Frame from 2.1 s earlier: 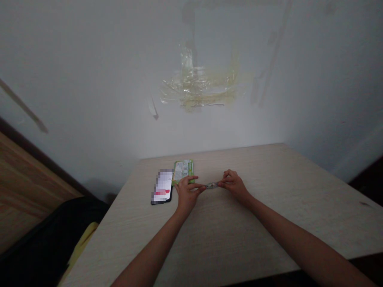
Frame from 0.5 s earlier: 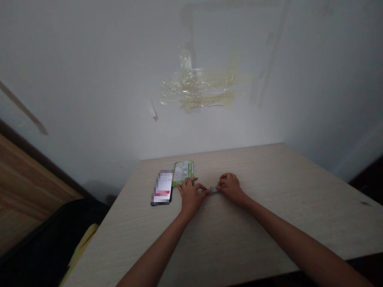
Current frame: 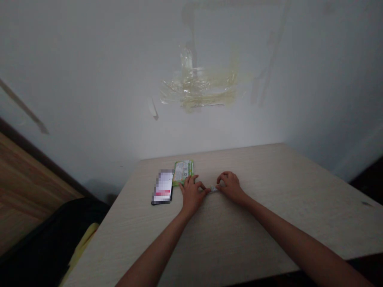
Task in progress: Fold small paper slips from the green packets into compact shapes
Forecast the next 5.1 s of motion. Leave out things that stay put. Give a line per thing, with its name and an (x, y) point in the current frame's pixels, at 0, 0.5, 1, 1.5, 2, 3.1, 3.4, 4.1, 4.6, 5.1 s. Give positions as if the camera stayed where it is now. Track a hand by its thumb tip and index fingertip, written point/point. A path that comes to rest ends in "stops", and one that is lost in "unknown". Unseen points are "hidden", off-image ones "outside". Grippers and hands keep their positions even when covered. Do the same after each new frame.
left hand: (209, 190)/(205, 190) (209, 190)/(205, 189) (209, 191)/(205, 189) (209, 192)/(205, 193) (210, 193)/(210, 186) (215, 198)/(213, 186) stops

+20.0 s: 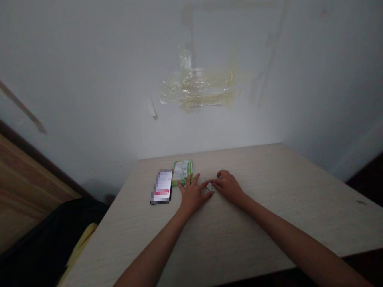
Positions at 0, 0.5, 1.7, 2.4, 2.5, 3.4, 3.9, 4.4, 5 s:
right hand: (213, 184)/(210, 181) (216, 185)/(212, 184) (216, 182)/(212, 179) (215, 187)/(212, 186) (215, 188)/(212, 187) (215, 194)/(212, 194) (216, 198)/(210, 198) (216, 198)/(211, 198) (216, 191)/(213, 188)

